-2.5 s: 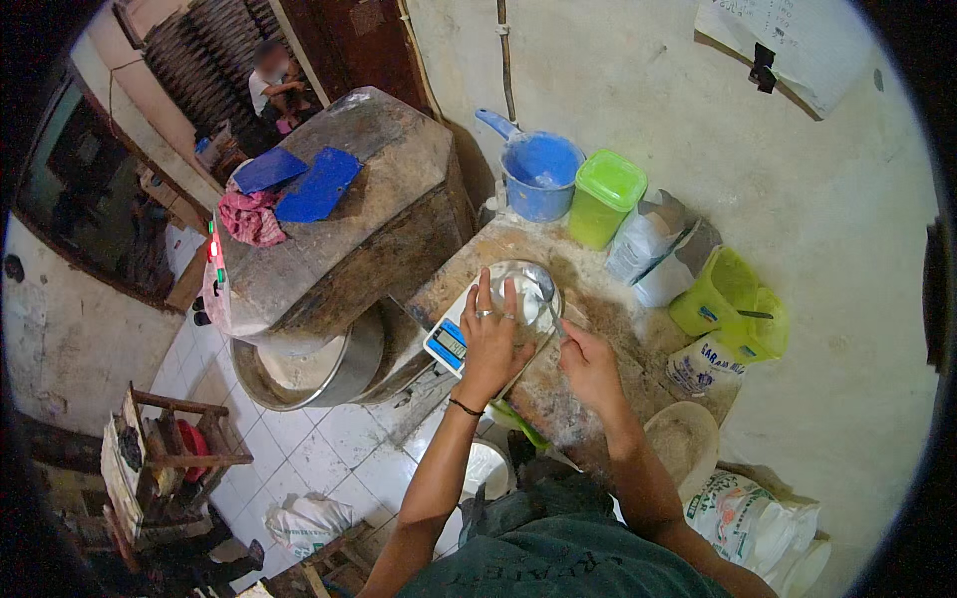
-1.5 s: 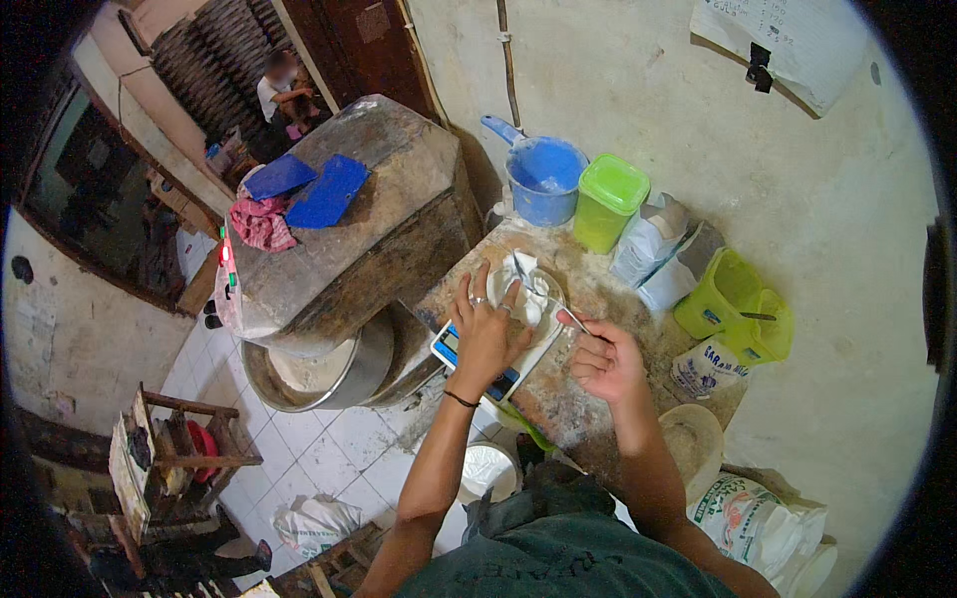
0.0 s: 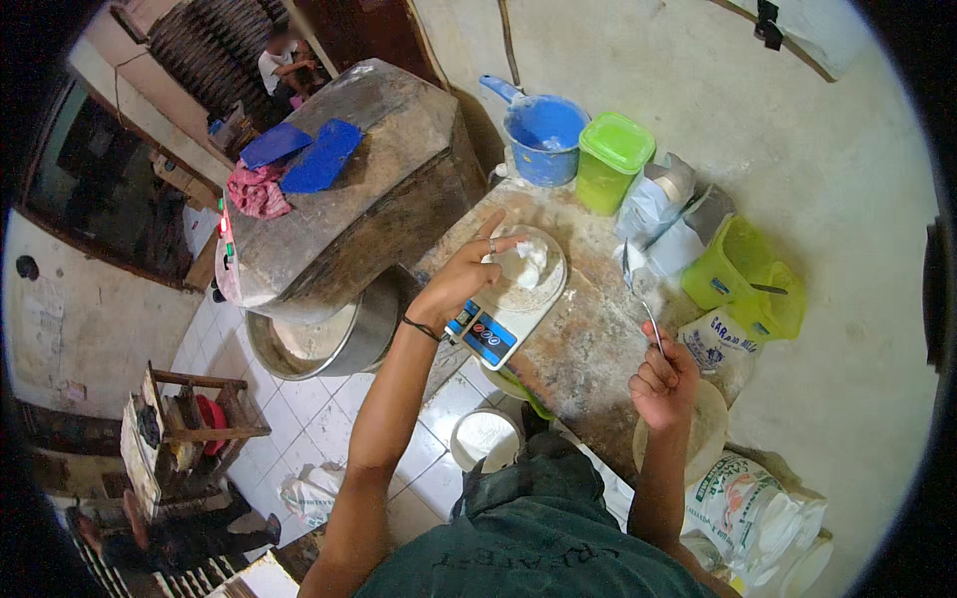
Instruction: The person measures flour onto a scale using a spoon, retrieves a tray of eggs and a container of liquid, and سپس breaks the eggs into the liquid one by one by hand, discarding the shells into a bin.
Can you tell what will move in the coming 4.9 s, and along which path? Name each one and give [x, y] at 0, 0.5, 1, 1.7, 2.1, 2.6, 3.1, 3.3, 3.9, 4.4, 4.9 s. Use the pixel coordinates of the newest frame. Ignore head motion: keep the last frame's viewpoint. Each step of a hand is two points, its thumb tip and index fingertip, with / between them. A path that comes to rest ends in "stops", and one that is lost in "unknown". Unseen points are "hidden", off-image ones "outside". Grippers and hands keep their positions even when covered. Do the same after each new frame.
metal spoon: [643, 302] [642, 305] [618, 311] [573, 319] [571, 312] [574, 284] [591, 220] [621, 203] [718, 308] [505, 430] [507, 463]
left hand: [494, 284]/[526, 240] [490, 246]/[509, 238] [369, 234]/[394, 178] [508, 355]/[481, 255] [515, 345]/[487, 260] [524, 267]/[534, 252] [507, 192]/[532, 208] [515, 201]/[540, 212] [269, 345]/[297, 312] [309, 458]/[321, 442] [399, 583]/[407, 585]
right hand: [670, 345]/[644, 323] [675, 339]/[649, 322] [646, 355]/[620, 341] [604, 373]/[584, 369] [602, 366]/[585, 354] [613, 305]/[608, 297] [632, 229]/[624, 227] [665, 222]/[657, 219] [746, 348]/[733, 342] [518, 453]/[513, 453] [513, 466]/[517, 473]

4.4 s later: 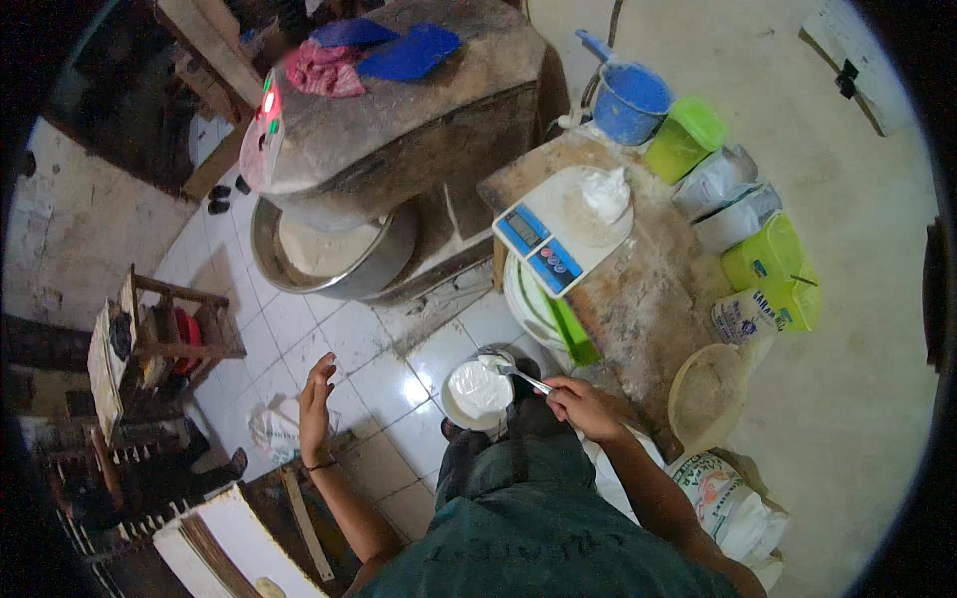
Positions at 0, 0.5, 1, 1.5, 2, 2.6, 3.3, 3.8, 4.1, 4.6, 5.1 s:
metal spoon: [523, 377] [495, 420] [478, 413] [478, 413] [478, 413] [478, 413] hidden hidden hidden hidden hidden
round white bucket lid: [628, 467] [628, 467] [628, 467] [628, 467] [635, 463] [511, 459] [478, 391] [525, 352] stops
left hand: [319, 376]/[332, 361] [371, 535]/[379, 537] [367, 486]/[370, 481] [397, 517]/[393, 513] [404, 538]/[396, 535] [389, 551]/[391, 547] [384, 575]/[386, 571] [396, 538]/[398, 532] [410, 481]/[405, 474] [368, 476]/[364, 468] [417, 493]/[423, 491]
right hand: [551, 397]/[544, 397] [506, 423]/[509, 431] [703, 486]/[707, 476] [625, 498]/[632, 499] [633, 478]/[643, 466] [526, 462]/[538, 447] [476, 430]/[471, 420] [457, 486]/[461, 473] [497, 430]/[497, 413] [541, 295]/[548, 257] [565, 269]/[583, 235]

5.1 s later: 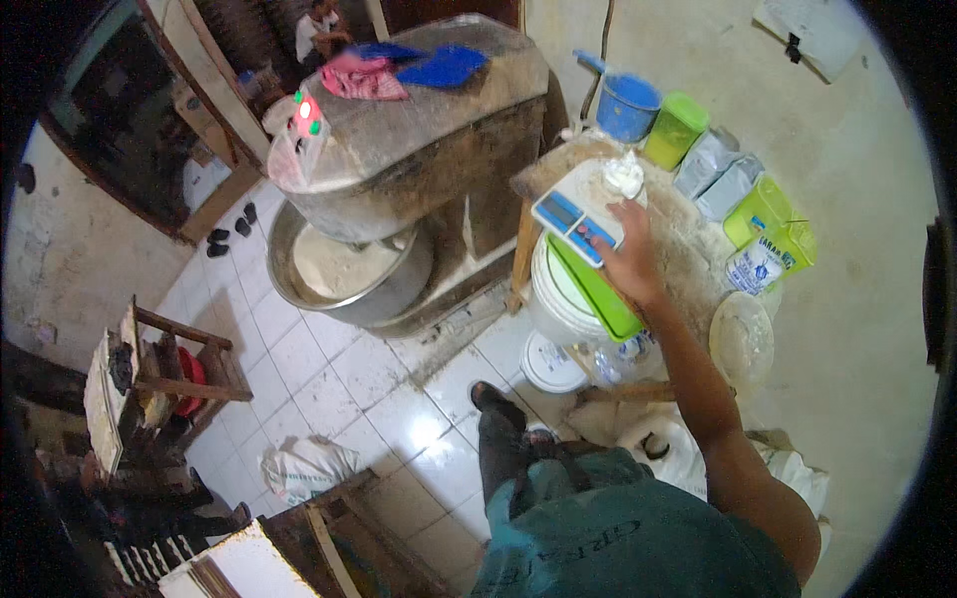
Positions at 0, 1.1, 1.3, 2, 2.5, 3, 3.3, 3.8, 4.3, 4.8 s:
pink cloth: [362, 78] [375, 85] [349, 87] [271, 102] [218, 135] [178, 196] [134, 239] [115, 240] [181, 121] [314, 21]
left hand: [455, 517]/[460, 515] [356, 83]/[346, 73] [335, 79]/[331, 73] [283, 119]/[295, 104] [236, 167]/[218, 174] [205, 218]/[218, 201] [200, 291]/[216, 249] [169, 253]/[189, 232] [221, 138]/[242, 123] [360, 45]/[344, 31]
right hand: [600, 237]/[612, 204] [606, 359]/[614, 347] [515, 229]/[518, 218] [292, 101]/[309, 95] [244, 201]/[247, 131] [241, 234]/[242, 191] [166, 269]/[223, 177] [168, 255]/[157, 235] [225, 150]/[248, 112] [298, 185]/[276, 169]

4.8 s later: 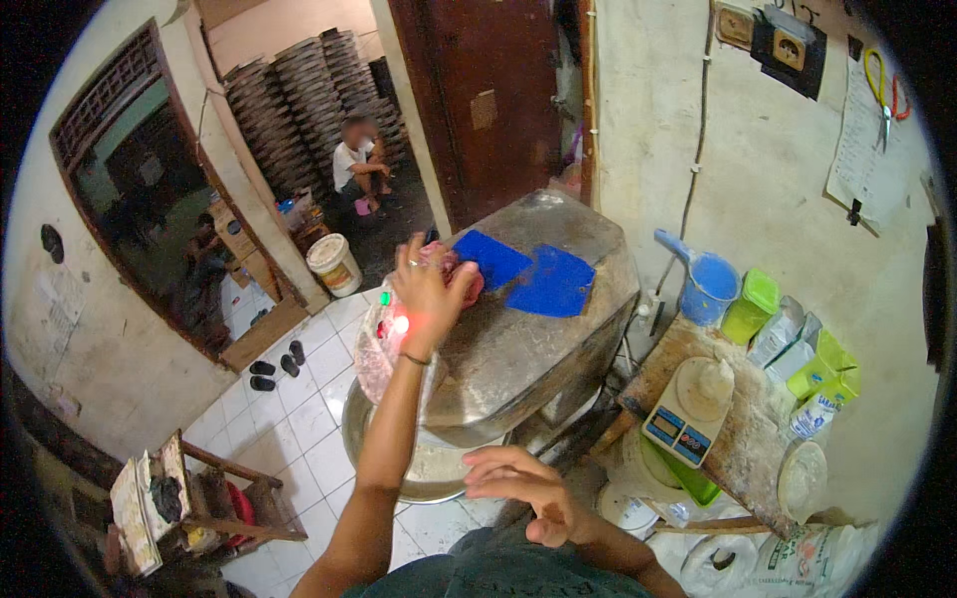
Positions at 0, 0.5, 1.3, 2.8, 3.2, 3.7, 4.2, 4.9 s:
pink cloth: [446, 274] [394, 347] hidden hidden hidden hidden hidden hidden
left hand: [467, 267]/[445, 245] [617, 592]/[633, 580] outside unknown
right hand: [531, 540]/[467, 492] outside/[198, 507] outside unknown

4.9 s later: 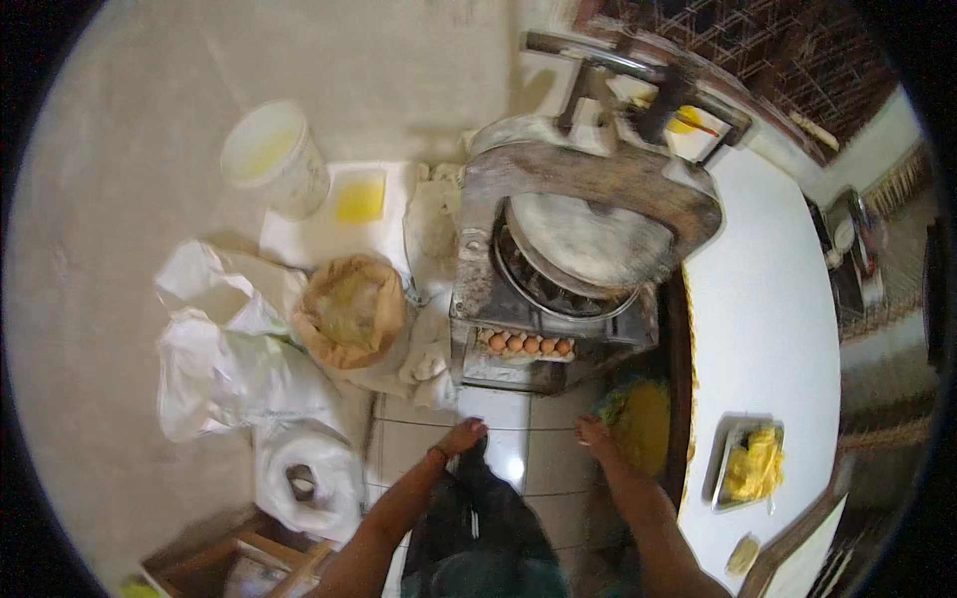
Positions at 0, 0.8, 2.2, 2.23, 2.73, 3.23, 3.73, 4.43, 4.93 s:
cardboard tray of eggs: [528, 344] [541, 367] [581, 593] [589, 597] outside [700, 594] stops
left hand: [484, 429]/[483, 419] [517, 350]/[501, 352] [511, 579]/[506, 535] [524, 584]/[522, 540] outside/[663, 571] [658, 583]/[673, 568] outside [302, 424]/[309, 405] [309, 415]/[314, 420]
right hand: [579, 416]/[577, 418] [596, 354]/[597, 361] outside outside outside outside [520, 592]/[520, 576] [405, 256]/[399, 259] [382, 200]/[390, 213]

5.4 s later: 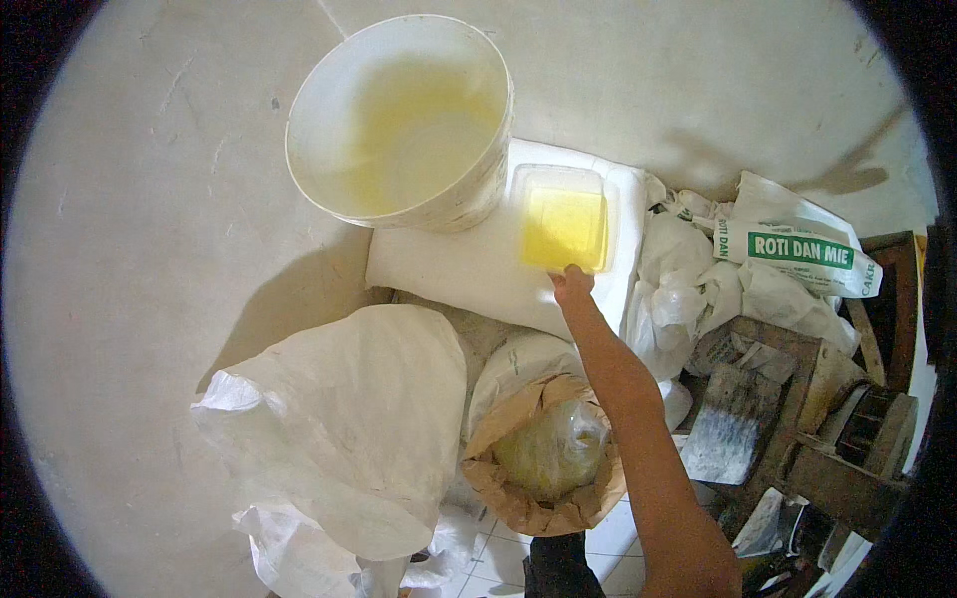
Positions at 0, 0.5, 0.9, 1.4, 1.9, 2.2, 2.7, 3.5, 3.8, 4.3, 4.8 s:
clear square container of yellow liquid: [562, 221] [574, 225] [625, 246] [691, 427] outside outside outside outside outside outside outside
left hand: [473, 574]/[473, 570] [481, 579]/[482, 574] [500, 593]/[500, 583] [594, 433]/[547, 368] outside/[575, 597] outside outside outside unknown
right hand: [567, 260]/[578, 256] [585, 278]/[588, 270] [618, 300]/[620, 289] [674, 458]/[680, 426] outside outside outside outside outside outside unknown

